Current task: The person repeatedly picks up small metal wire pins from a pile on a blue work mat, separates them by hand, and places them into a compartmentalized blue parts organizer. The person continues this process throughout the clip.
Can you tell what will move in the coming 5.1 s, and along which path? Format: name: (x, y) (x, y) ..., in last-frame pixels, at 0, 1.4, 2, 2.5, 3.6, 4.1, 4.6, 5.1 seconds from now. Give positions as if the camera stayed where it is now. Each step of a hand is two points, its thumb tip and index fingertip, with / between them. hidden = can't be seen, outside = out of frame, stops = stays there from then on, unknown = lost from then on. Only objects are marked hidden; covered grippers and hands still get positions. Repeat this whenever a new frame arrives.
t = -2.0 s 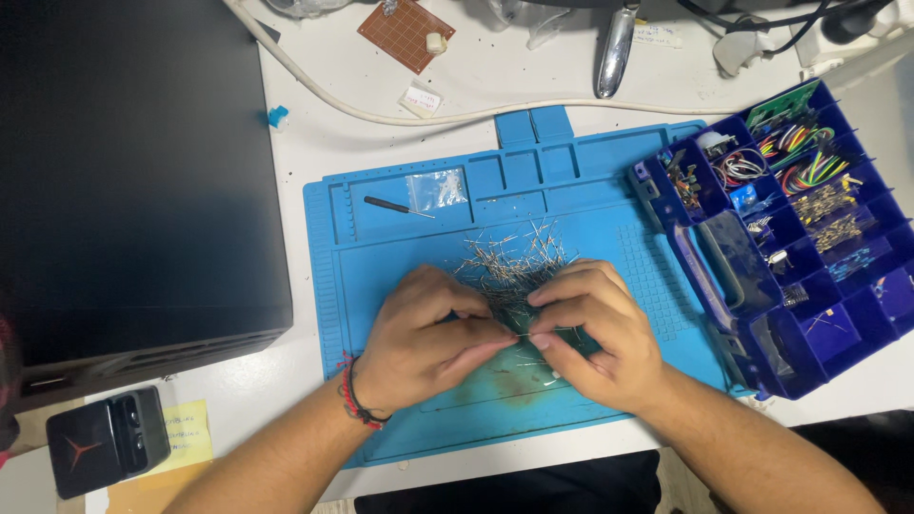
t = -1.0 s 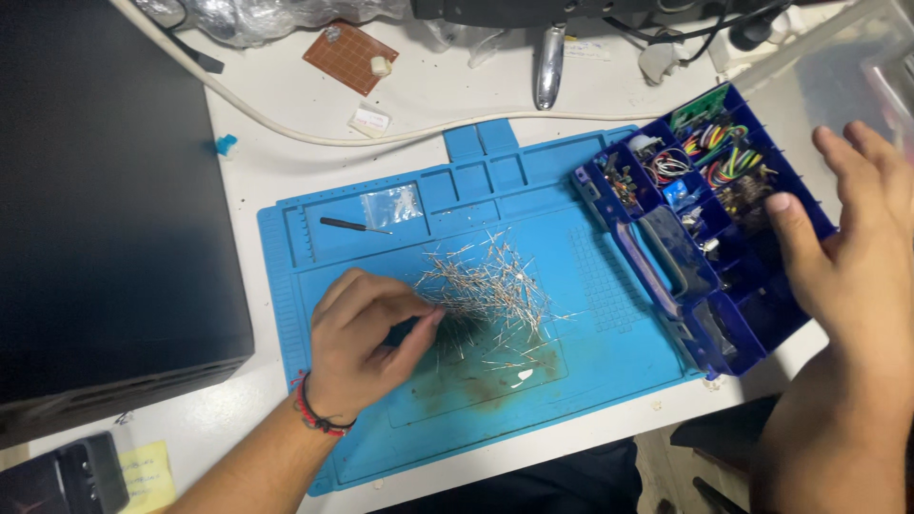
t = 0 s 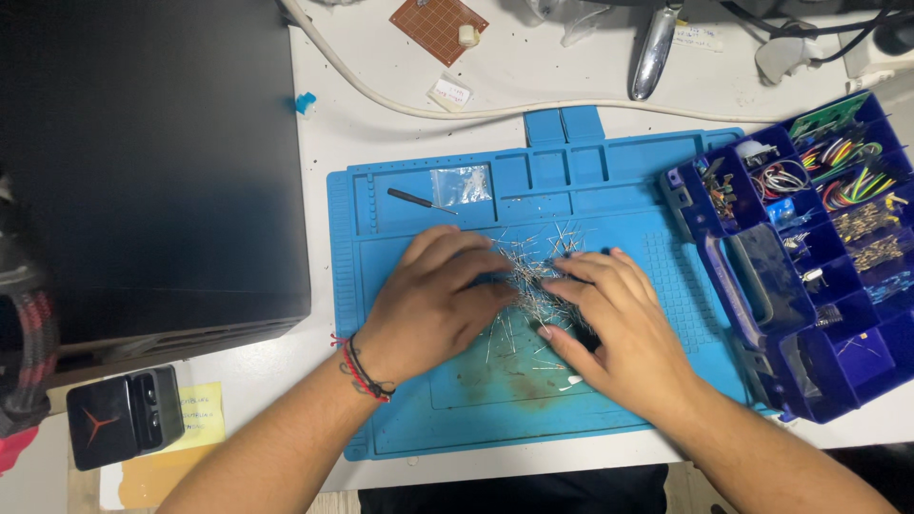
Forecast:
thin metal wire pin: hidden (541, 333) (544, 334) (551, 344) (555, 350) (547, 344) outside hidden
left hand: (507, 295)/(514, 297) (537, 327)/(542, 327) (538, 338)/(538, 336) (544, 345)/(543, 339) (544, 353)/(545, 348) (543, 342)/(540, 343) (529, 339)/(532, 340) (530, 336)/(530, 336)
right hand: (544, 333)/(546, 287) (545, 333)/(549, 329) (548, 335)/(551, 332) (553, 339)/(559, 339) (560, 341)/(562, 342) (560, 341)/(556, 337) outside outside

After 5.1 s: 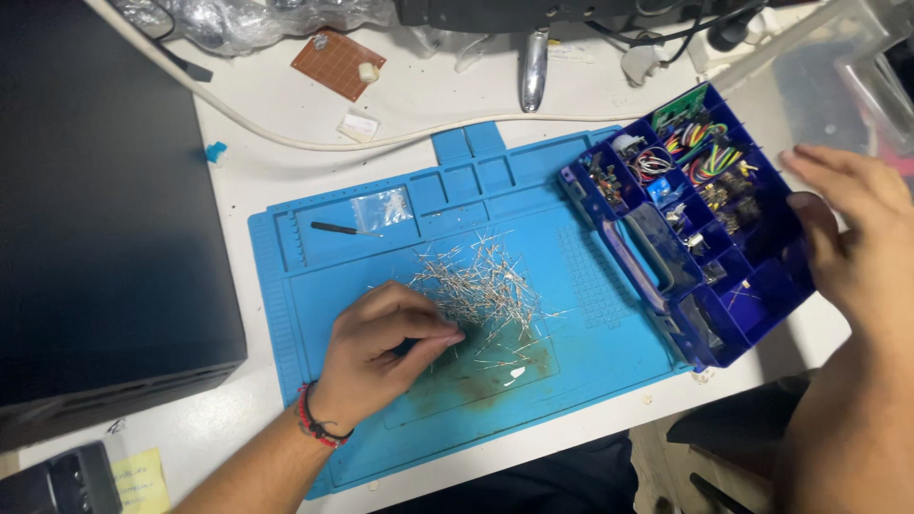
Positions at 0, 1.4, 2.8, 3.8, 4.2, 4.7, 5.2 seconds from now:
left hand: (454, 337)/(454, 337) (376, 301)/(405, 276) (436, 309)/(440, 299) (430, 305)/(439, 300) (436, 311)/(442, 304) (437, 314)/(447, 307) (441, 315)/(450, 305)
right hand: (798, 194)/(785, 160) (440, 328)/(440, 307) (451, 302)/(454, 291) (463, 294)/(461, 297) (456, 304)/(456, 297) (456, 311)/(462, 308) (459, 311)/(461, 311)

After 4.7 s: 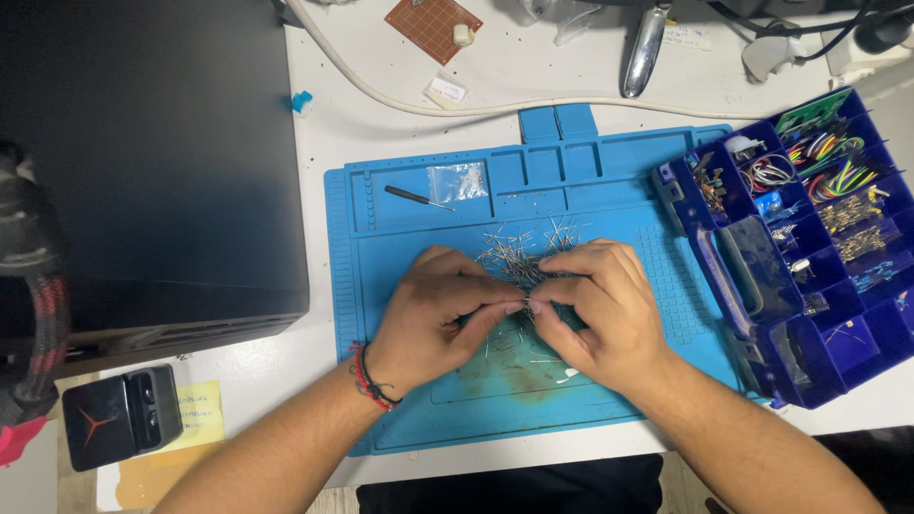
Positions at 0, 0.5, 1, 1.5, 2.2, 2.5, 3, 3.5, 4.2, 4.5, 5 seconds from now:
thin metal wire pin: (527, 300) (528, 303) (526, 307) (529, 308) (527, 313) (527, 319) (529, 317) (524, 318) (531, 306) (557, 290) (882, 214)
left hand: (513, 300)/(526, 295) (517, 301)/(530, 293) (520, 308)/(526, 303) (526, 310)/(524, 300) (520, 313)/(522, 311) (520, 319)/(518, 319) (521, 316)/(525, 316) (518, 318)/(518, 318) (517, 307)/(522, 301) (501, 283)/(501, 280) (496, 285)/(500, 281)
right hand: (530, 299)/(536, 297) (533, 300)/(535, 300) (528, 306)/(529, 304) (518, 313)/(529, 295) (527, 309)/(535, 314) (529, 314)/(540, 320) (530, 310)/(540, 321) (529, 316)/(535, 318) (552, 302)/(543, 303) (605, 291)/(599, 294) outside

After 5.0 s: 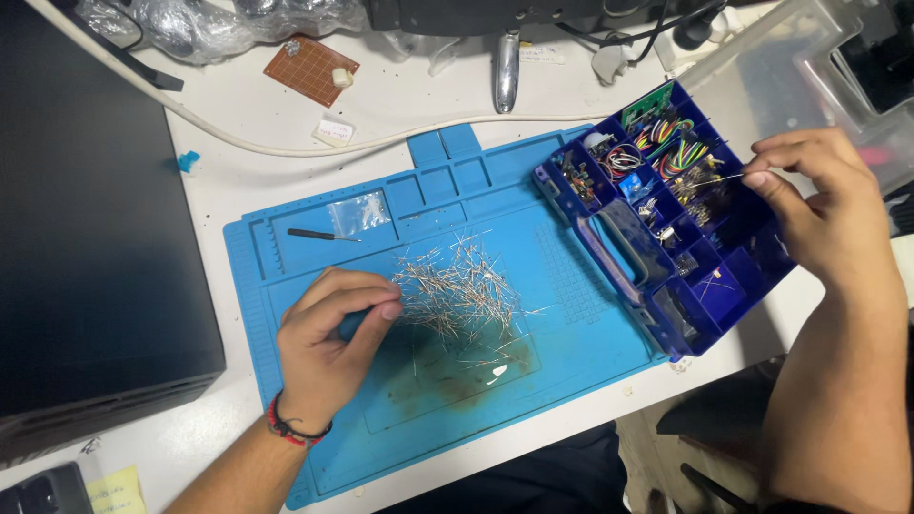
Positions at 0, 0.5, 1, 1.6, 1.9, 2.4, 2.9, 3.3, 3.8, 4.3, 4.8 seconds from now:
thin metal wire pin: hidden hidden hidden hidden hidden (429, 316) (426, 324) (426, 326) (428, 323) (444, 328) (442, 329)
left hand: (395, 302)/(397, 299) (392, 298)/(394, 297) (332, 295)/(363, 273) (349, 299)/(377, 274) (402, 326)/(416, 285) (419, 322)/(426, 317) (418, 324)/(423, 320) (419, 329)/(425, 328) (421, 324)/(423, 318) (419, 326)/(427, 327) (424, 333)/(428, 327)
right hand: (748, 174)/(755, 171) (692, 176)/(733, 106) (422, 333)/(419, 316) (411, 315)/(424, 313) (429, 305)/(431, 306) (432, 319)/(436, 319) (427, 325)/(434, 321) (430, 325)/(434, 322) (429, 320)/(436, 318) (428, 327)/(438, 328) (426, 325)/(435, 331)

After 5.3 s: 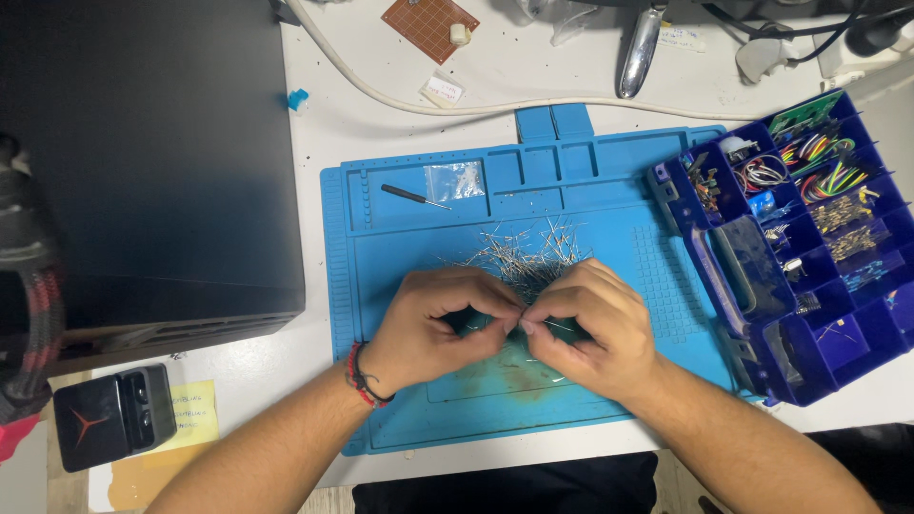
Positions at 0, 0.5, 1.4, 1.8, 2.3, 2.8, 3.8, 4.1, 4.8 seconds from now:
thin metal wire pin: (534, 321) (528, 320) (525, 320) (524, 319) (524, 307) (524, 306) (901, 279) hidden hidden
left hand: (516, 319)/(520, 319) (513, 318)/(514, 318) (521, 327)/(528, 320) (520, 322)/(524, 317) (512, 310)/(520, 304) (510, 310)/(515, 301) (498, 298)/(507, 301) (498, 297)/(509, 301) (480, 261)/(504, 250)
right hand: (520, 314)/(527, 321) (517, 315)/(525, 315) (526, 315)/(533, 323) (524, 315)/(533, 317) (536, 302)/(545, 304) (542, 306)/(545, 308) outside outside (551, 292)/(566, 286)

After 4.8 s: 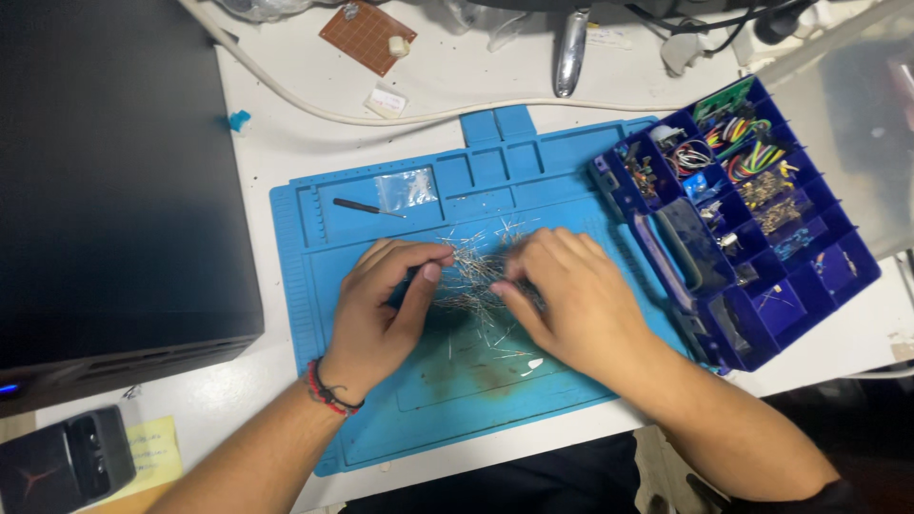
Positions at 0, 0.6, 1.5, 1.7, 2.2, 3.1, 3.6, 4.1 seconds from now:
left hand: (431, 263)/(453, 251) (443, 275)/(454, 249) (472, 308)/(477, 299) (470, 309)/(473, 301) (464, 304)/(470, 300) (472, 302)/(473, 291) (426, 279)/(449, 269) (432, 283)/(457, 270)
right hand: (506, 287)/(519, 281) (474, 299)/(476, 297) (480, 300)/(482, 295) (480, 304)/(482, 301) (515, 287)/(518, 288) (480, 297)/(483, 294) (475, 305)/(466, 291) (477, 296)/(474, 297)

